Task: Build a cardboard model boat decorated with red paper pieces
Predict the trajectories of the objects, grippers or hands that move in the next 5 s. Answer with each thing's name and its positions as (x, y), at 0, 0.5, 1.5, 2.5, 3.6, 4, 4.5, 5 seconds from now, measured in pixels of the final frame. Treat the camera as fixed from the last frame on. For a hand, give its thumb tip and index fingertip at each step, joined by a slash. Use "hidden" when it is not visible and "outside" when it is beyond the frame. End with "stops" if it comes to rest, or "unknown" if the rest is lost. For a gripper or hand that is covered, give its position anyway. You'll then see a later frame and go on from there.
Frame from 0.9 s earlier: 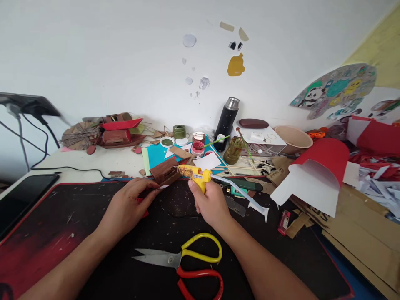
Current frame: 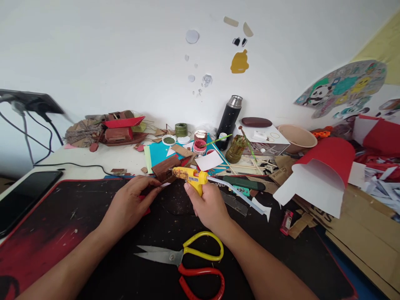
yellow hot glue gun: (194, 178) (190, 179) (189, 179) (191, 178) (195, 176) (196, 175) (199, 173) (201, 173)
right hand: (185, 183)/(193, 202) (182, 186)/(192, 202) (182, 185)/(191, 200) (183, 184)/(193, 199) (187, 182)/(191, 195) (187, 181)/(190, 193) (189, 180)/(192, 193) (191, 178)/(195, 193)

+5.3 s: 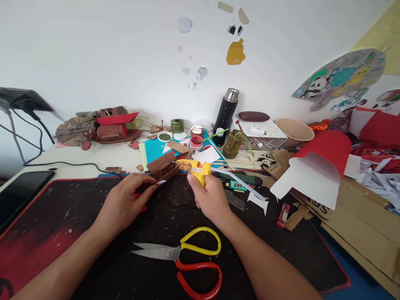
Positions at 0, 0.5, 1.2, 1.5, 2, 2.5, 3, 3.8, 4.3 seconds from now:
yellow hot glue gun: (198, 168) (198, 169) (198, 169) (195, 170) (192, 172) (188, 174) (188, 174) (191, 172) (186, 175)
right hand: (188, 174)/(193, 190) (188, 174)/(194, 190) (188, 174)/(192, 188) (185, 176)/(190, 192) (182, 178)/(186, 192) (179, 182)/(189, 197) (179, 181)/(189, 194) (182, 179)/(190, 195) (178, 183)/(189, 196)

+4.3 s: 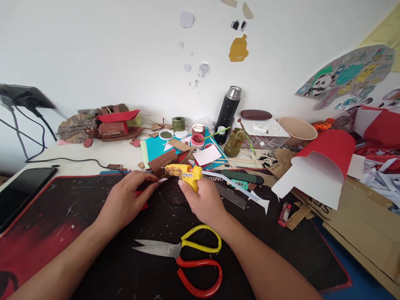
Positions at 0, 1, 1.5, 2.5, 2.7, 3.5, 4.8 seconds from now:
yellow hot glue gun: (188, 173) (175, 211) (175, 217) (164, 267) stops
brown cardboard model boat: (164, 161) (164, 161) (164, 161) (164, 161) (164, 161) (168, 169) (171, 183)
small red paper strip with white back: (162, 179) (128, 173) (153, 186) (179, 187) (177, 184) (185, 169) (176, 183)
left hand: (159, 182)/(157, 182) (129, 178)/(129, 179) (145, 191)/(147, 187) (183, 191)/(177, 195) (180, 189)/(177, 192) (166, 181)/(161, 158) (170, 196)/(168, 166)
right hand: (179, 181)/(190, 194) (169, 208)/(174, 226) (169, 233)/(184, 234) (179, 188)/(180, 187) (177, 186)/(178, 188) (189, 170)/(187, 172) (184, 182)/(181, 183)

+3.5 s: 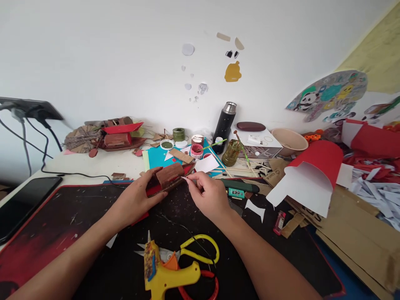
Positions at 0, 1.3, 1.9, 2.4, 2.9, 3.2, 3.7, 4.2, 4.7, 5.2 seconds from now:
brown cardboard model boat: (169, 178) (173, 192) (173, 195) (172, 196) (172, 195) (172, 195) (171, 193) (173, 194) stops
small red paper strip with white back: (185, 178) (177, 192) (177, 193) (175, 194) (175, 194) (175, 195) (175, 187) (177, 189) stops
left hand: (167, 190)/(163, 168) (171, 204)/(169, 175) (171, 206)/(171, 180) (171, 207)/(171, 180) (171, 207)/(171, 181) (171, 208)/(172, 181) (169, 205)/(173, 179) (170, 206)/(174, 178) (170, 207)/(173, 182) (169, 208)/(173, 182)
right hand: (189, 180)/(187, 181) (184, 191)/(182, 192) (185, 193)/(182, 194) (184, 194)/(181, 197) (185, 194)/(181, 197) (185, 195)/(182, 198) (187, 189)/(184, 185) (188, 188)/(184, 187) (189, 188)/(187, 192) (189, 189)/(186, 192)

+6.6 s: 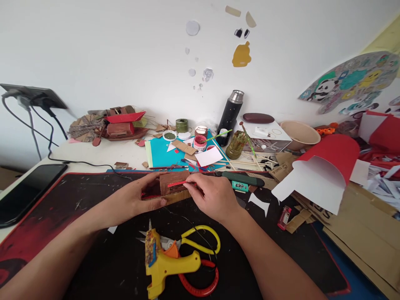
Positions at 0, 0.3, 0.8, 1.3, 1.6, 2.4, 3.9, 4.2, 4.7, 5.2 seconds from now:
right hand: (186, 183)/(187, 185) (185, 183)/(188, 186) (184, 183)/(187, 184) (184, 186)/(184, 187) (185, 185)/(186, 189) (188, 183)/(187, 187) (189, 183)/(189, 189) (189, 183)/(189, 189) (190, 185)/(189, 191) (196, 174)/(193, 174)

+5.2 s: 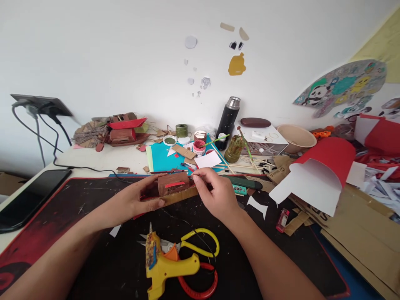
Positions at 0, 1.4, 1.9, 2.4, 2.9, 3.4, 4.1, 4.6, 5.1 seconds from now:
brown cardboard model boat: (173, 187) (174, 192) (174, 192) (174, 193) (175, 190) (175, 190) (171, 179) (184, 172) (198, 177)
small red paper strip with white back: (175, 184) (177, 187) (177, 187) (176, 187) (177, 187) (178, 188) (172, 175) (188, 171) (210, 172)
left hand: (167, 199)/(172, 173) (170, 202)/(178, 180) (169, 203)/(178, 179) (170, 203)/(177, 178) (170, 200)/(173, 173) (170, 200)/(172, 173) (167, 189)/(165, 164) (180, 184)/(172, 157) (183, 189)/(176, 156)
right hand: (195, 178)/(192, 178) (189, 185)/(186, 187) (188, 185)/(186, 187) (188, 186)/(184, 187) (185, 187)/(185, 187) (184, 187)/(185, 186) (195, 175)/(195, 178) (213, 159)/(199, 173) (219, 153)/(208, 173)

